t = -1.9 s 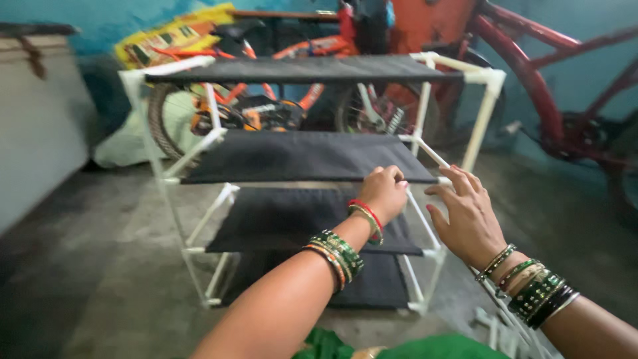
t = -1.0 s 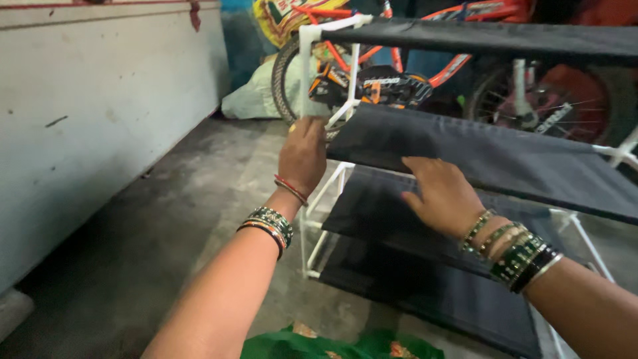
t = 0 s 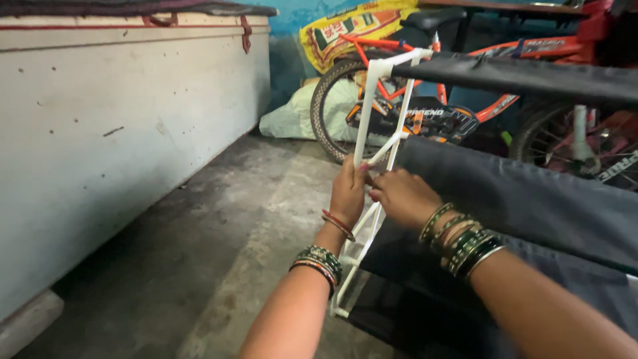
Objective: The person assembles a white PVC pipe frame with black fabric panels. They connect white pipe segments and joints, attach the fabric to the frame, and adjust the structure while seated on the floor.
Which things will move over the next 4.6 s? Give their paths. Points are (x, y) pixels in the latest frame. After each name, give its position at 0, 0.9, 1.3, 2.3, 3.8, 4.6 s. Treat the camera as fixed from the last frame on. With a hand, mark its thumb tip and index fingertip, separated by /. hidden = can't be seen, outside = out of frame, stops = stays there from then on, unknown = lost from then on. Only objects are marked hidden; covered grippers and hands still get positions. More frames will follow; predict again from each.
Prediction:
black fabric shelf panel with rods: (548, 80) outside outside outside outside outside
white pipe rack with black shelves: (493, 224) (568, 246) (584, 255) (583, 247) (606, 261) (597, 262)
left hand: (363, 164)/(366, 165) (408, 66)/(416, 76) (422, 65)/(433, 78) (413, 113)/(431, 125) (464, 67)/(453, 83) (467, 71)/(460, 85)
right hand: (372, 193)/(378, 194) (466, 120)/(463, 87) (464, 103)/(460, 88) (476, 103)/(469, 86) (485, 108)/(489, 105) (486, 116)/(488, 121)

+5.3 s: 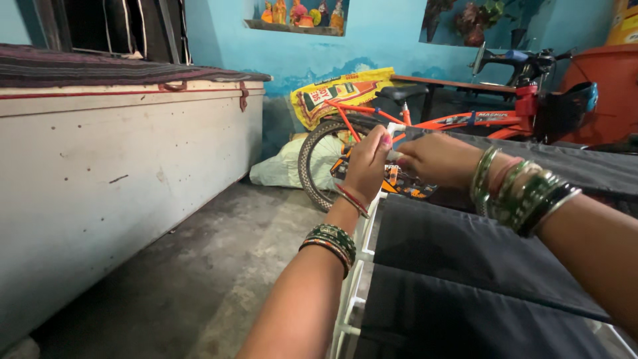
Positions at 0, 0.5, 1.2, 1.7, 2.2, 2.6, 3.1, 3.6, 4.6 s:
black fabric shelf panel with rods: (558, 165) (558, 156) (534, 149) (505, 148) (505, 148) (511, 164) (518, 164) (511, 166) (508, 164)
white pipe rack with black shelves: (498, 274) (495, 268) (486, 265) (486, 265) (493, 276) (497, 285) (506, 290) (505, 291) (483, 282)
left hand: (388, 136)/(386, 145) (374, 133)/(376, 145) (406, 138)/(405, 130) outside outside outside outside outside outside
right hand: (398, 161)/(405, 162) (419, 153)/(416, 148) (563, 191)/(566, 152) outside outside outside outside outside outside

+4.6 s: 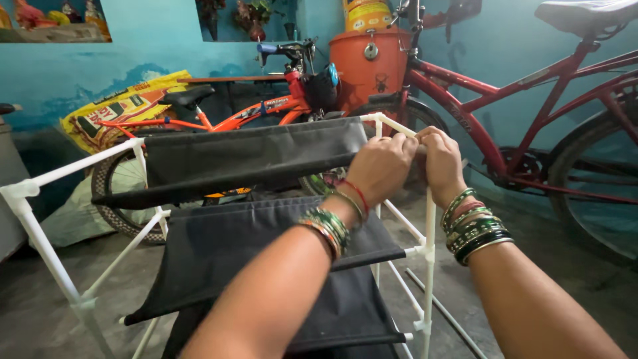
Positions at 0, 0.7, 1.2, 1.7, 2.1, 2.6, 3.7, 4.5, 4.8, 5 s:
black fabric shelf panel with rods: (254, 160) (254, 161) (252, 169) (251, 169) (252, 170) (254, 177) (264, 181) (272, 200) (264, 199) (259, 211)
white pipe rack with black shelves: (264, 269) (267, 269) (267, 274) (265, 274) (267, 274) (268, 269) (267, 265) (282, 299) (278, 300) (281, 305)
left hand: (408, 157)/(411, 144) (401, 155)/(405, 150) (406, 152)/(405, 153) (397, 157)/(406, 149) (402, 161)/(407, 148) (381, 158)/(383, 163) (384, 216)/(382, 212) (301, 145)/(303, 127) (288, 148)/(280, 143) (287, 148)/(280, 149)
right hand: (427, 137)/(414, 143) (427, 137)/(413, 142) (424, 143)/(413, 147) (427, 140)/(414, 146) (430, 136)/(418, 143) (435, 137)/(423, 144) (402, 131)/(404, 115) (377, 140)/(389, 132) (379, 140)/(391, 135) (383, 141)/(392, 138)

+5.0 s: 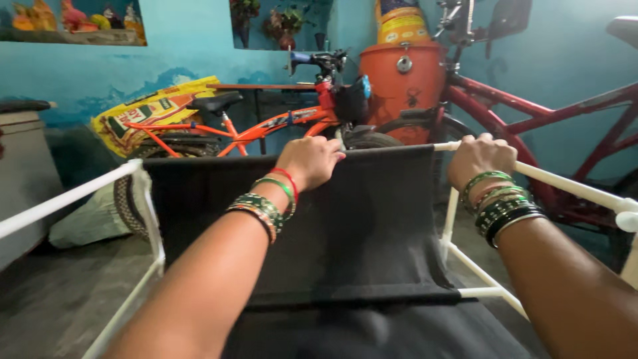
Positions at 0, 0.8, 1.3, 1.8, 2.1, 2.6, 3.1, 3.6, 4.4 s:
black fabric shelf panel with rods: (304, 224) (286, 226) (293, 229) (287, 229) (285, 227) (296, 237) (325, 223) (339, 232) (323, 243)
white pipe rack with black shelves: (319, 334) (319, 338) (327, 341) (326, 342) (325, 340) (329, 340) (329, 331) (332, 331) (318, 331)
left hand: (342, 152)/(333, 153) (461, 143)/(459, 140) (468, 148)/(466, 142) (472, 140)/(462, 143) (467, 148)/(461, 142) (439, 166)/(426, 152) (202, 145)/(200, 142) (201, 155)/(200, 159) (214, 162)/(211, 164)
right hand: (459, 152)/(468, 148) (482, 145)/(489, 139) (477, 147)/(489, 140) (471, 155)/(486, 144) (477, 158)/(488, 149) (485, 159)/(493, 134) (356, 168)/(357, 158) (239, 172)/(234, 153) (222, 164)/(219, 157)

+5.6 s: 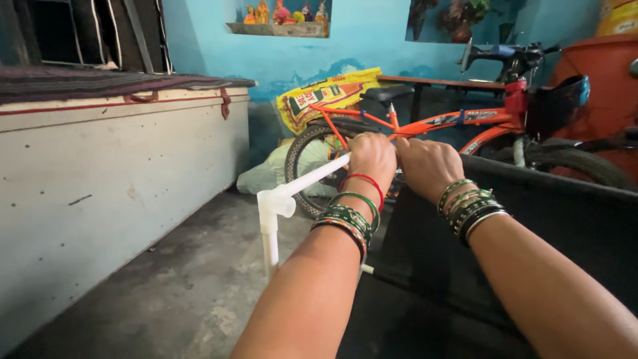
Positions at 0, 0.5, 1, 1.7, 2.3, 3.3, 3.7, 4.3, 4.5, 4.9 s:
black fabric shelf panel with rods: (513, 249) (519, 257) (518, 259) (537, 272) (521, 256) (618, 200) (582, 158) outside outside hidden
white pipe rack with black shelves: (478, 339) (482, 348) (481, 349) (506, 333) stops
left hand: (382, 148)/(375, 151) (379, 146)/(375, 148) (375, 147)/(371, 150) (374, 178)/(376, 172) (377, 268)/(380, 239) (409, 150)/(419, 119) (398, 88)/(403, 72) (405, 115)/(401, 93) (505, 102)/(487, 85) outside
right hand: (398, 153)/(404, 152) (401, 154)/(407, 151) (405, 157)/(408, 157) (394, 228)/(403, 212) (424, 272)/(420, 231) (553, 179)/(549, 163) (535, 139)/(532, 121) outside outside unknown

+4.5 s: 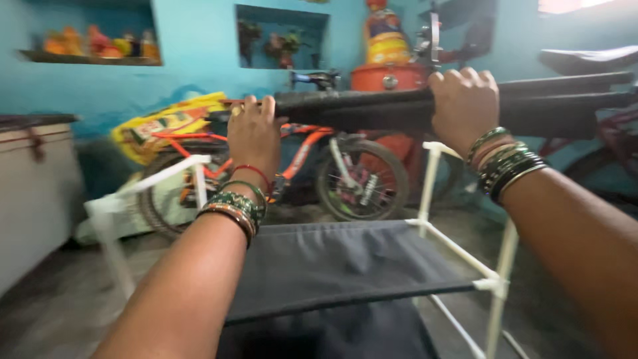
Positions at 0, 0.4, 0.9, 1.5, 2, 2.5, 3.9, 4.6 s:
black fabric shelf panel with rods: (434, 108) outside outside outside outside outside outside outside
left hand: (285, 117)/(269, 106) (460, 105)/(451, 83) (581, 184)/(581, 142) (592, 348)/(565, 351) outside/(566, 347) outside/(547, 345) outside/(609, 347) (613, 324)/(626, 313)
right hand: (442, 104)/(437, 92) outside outside (587, 342)/(592, 348) outside/(584, 346) (599, 353)/(601, 354) outside outside

